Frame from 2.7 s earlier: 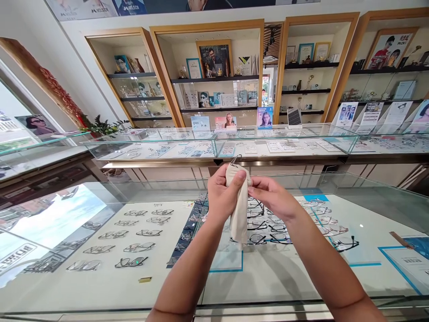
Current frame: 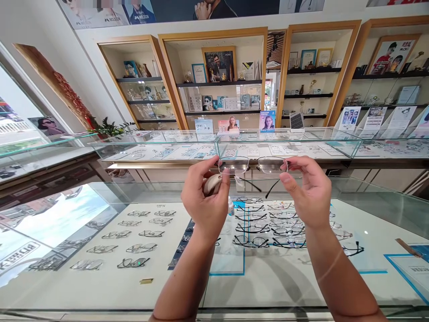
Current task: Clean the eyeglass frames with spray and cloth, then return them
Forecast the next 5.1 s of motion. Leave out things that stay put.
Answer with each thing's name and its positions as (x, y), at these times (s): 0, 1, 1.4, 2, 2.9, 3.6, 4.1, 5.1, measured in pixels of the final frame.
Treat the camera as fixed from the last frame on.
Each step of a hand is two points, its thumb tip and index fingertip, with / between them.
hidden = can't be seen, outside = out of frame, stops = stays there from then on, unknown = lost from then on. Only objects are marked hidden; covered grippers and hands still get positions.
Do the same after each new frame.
beige cleaning cloth: (213, 184) (218, 189) (216, 182) (215, 184) (222, 181) (216, 183) (217, 185) (224, 184)
left hand: (228, 171)/(219, 158) (221, 173)/(224, 155) (238, 171)/(224, 157) (239, 171)/(219, 162) stops
right hand: (279, 173)/(285, 163) (283, 174)/(292, 163) (281, 177)/(290, 164) (278, 171)/(280, 157) (281, 175)/(287, 156) (277, 175)/(279, 151) (283, 169)/(280, 156) (285, 165)/(284, 167)

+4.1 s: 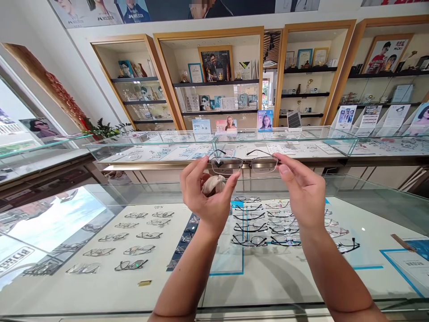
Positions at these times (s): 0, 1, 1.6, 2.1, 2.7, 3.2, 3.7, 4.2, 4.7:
thin metal eyeglasses with black temple tips: (245, 163) (248, 165) (244, 165) (250, 171) (247, 190) (211, 218) (205, 215) (206, 209) (209, 205)
beige cleaning cloth: (213, 185) (222, 184) (218, 190) (236, 217) (226, 250) (153, 294) hidden hidden hidden
left hand: (238, 172)/(207, 159) (237, 169)/(221, 156) (236, 170)/(209, 157) (239, 164)/(243, 171) (237, 188)/(244, 193) (166, 243)/(166, 247) (164, 248)/(170, 244) (167, 244)/(171, 243) (166, 243)/(171, 244)
right hand: (279, 168)/(276, 155) (281, 164)/(280, 166) (275, 163)/(273, 165) (257, 183)/(254, 172) (252, 198)/(248, 200) (213, 230)/(213, 232) (205, 230)/(208, 230) (210, 230)/(212, 231) (209, 218)/(212, 215)

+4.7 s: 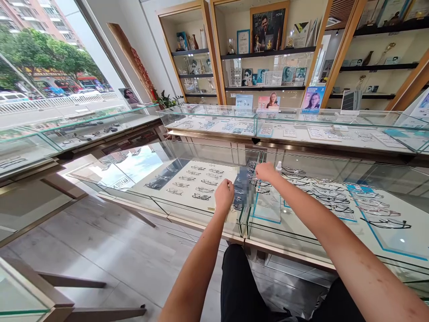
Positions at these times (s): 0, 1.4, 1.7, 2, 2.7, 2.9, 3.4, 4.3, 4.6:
thin rose-gold eyeglasses: hidden (298, 173) (316, 170) (317, 163) (308, 168) (310, 169) (311, 170) (342, 160) (313, 165)
beige cleaning cloth: hidden (232, 203) (236, 185) (238, 191) stops
left hand: (230, 183)/(232, 185) (234, 178)/(235, 180) (251, 164)/(251, 163) (298, 157)/(296, 167) (310, 170)/(304, 169) (312, 171)/(307, 170) (310, 168)/(302, 171) (302, 163)/(298, 165) (307, 163)/(310, 169)
right hand: (258, 175)/(259, 174) (300, 172)/(298, 170) (319, 169)/(313, 169) (323, 163)/(315, 165) (314, 172)/(308, 174) (312, 171)/(311, 172) (318, 171)/(315, 174) (344, 162)/(342, 164) (321, 172)/(318, 174)

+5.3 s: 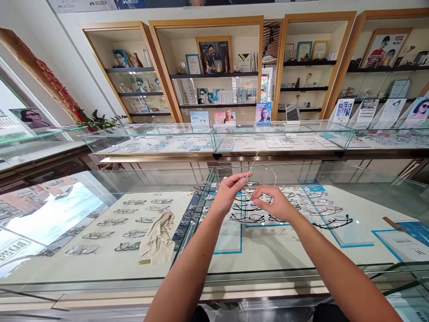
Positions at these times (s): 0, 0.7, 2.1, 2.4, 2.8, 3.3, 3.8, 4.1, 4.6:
thin rose-gold eyeglasses: (258, 176) (267, 173) (252, 183) (262, 177) (265, 175) (267, 175) (266, 175) (270, 175) (271, 174)
small white spray bottle: (226, 184) (227, 183) (244, 187) (245, 185) (238, 180) (227, 182) (227, 184) (228, 187) (228, 187)
left hand: (246, 179)/(250, 175) (228, 189)/(226, 183) (246, 180)/(246, 192) (249, 181)/(248, 192) (243, 178)/(242, 185) (229, 186)/(228, 184) (232, 186)/(227, 181) (216, 181)/(210, 173) (160, 234)/(154, 237)
right hand: (252, 200)/(255, 204) (266, 180)/(268, 182) (257, 189)/(254, 192) (265, 181)/(261, 184) (268, 179)/(265, 181) (270, 178)/(267, 179) (270, 178)/(267, 179) (272, 177)/(270, 176) (272, 178)/(270, 177)

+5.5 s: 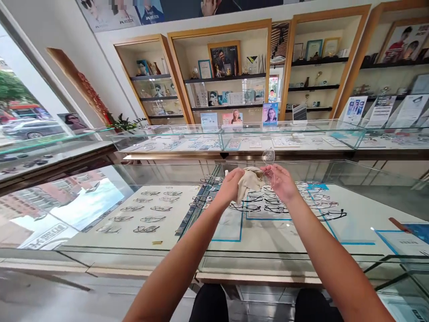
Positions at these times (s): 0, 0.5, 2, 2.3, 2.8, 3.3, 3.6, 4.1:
thin rose-gold eyeglasses: (267, 164) (267, 164) (260, 167) (263, 167) (261, 167) (258, 169) (255, 170) (254, 173)
beige cleaning cloth: (249, 182) (256, 182) (261, 184) (261, 185) (258, 183) (251, 174) stops
left hand: (244, 170)/(242, 178) (256, 170)/(258, 177) (262, 175)/(260, 185) (268, 182)/(267, 185) (260, 174)/(260, 185) (248, 167)/(255, 173) (245, 165)/(252, 168) (251, 168)/(252, 172)
right hand: (271, 167)/(269, 169) (265, 166)/(263, 170) (261, 171)/(260, 175) (264, 170)/(264, 175) (261, 172)/(262, 175) (263, 174)/(264, 178) (259, 178)/(260, 181) (257, 178)/(260, 182)

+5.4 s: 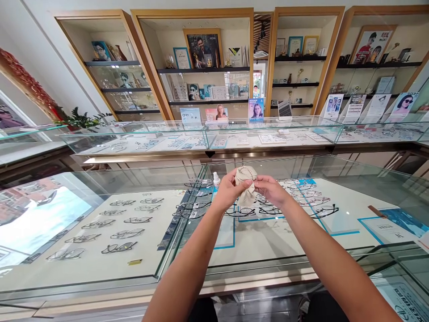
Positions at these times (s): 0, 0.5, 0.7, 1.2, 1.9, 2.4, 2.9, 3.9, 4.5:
thin rose-gold eyeglasses: (247, 176) (246, 178) (245, 177) (247, 170) (252, 170) (248, 121) (235, 124) (245, 120) (246, 120)
beige cleaning cloth: (246, 186) (245, 183) (245, 187) (234, 175) (236, 176) (199, 140) (191, 141) (201, 141) (204, 139)
left hand: (254, 181)/(250, 175) (246, 173)/(248, 173) (252, 177)/(248, 175) (230, 164)/(231, 167) (256, 175)/(245, 153) (234, 126)/(200, 101) (228, 127)/(199, 112) (233, 128)/(215, 114) (235, 128)/(219, 115)
right hand: (252, 183)/(252, 185) (251, 182)/(252, 185) (251, 184)/(249, 186) (254, 178)/(253, 180) (258, 172)/(261, 178) (263, 141)/(281, 108) (263, 136)/(273, 119) (273, 129)/(281, 114) (274, 131)/(282, 113)

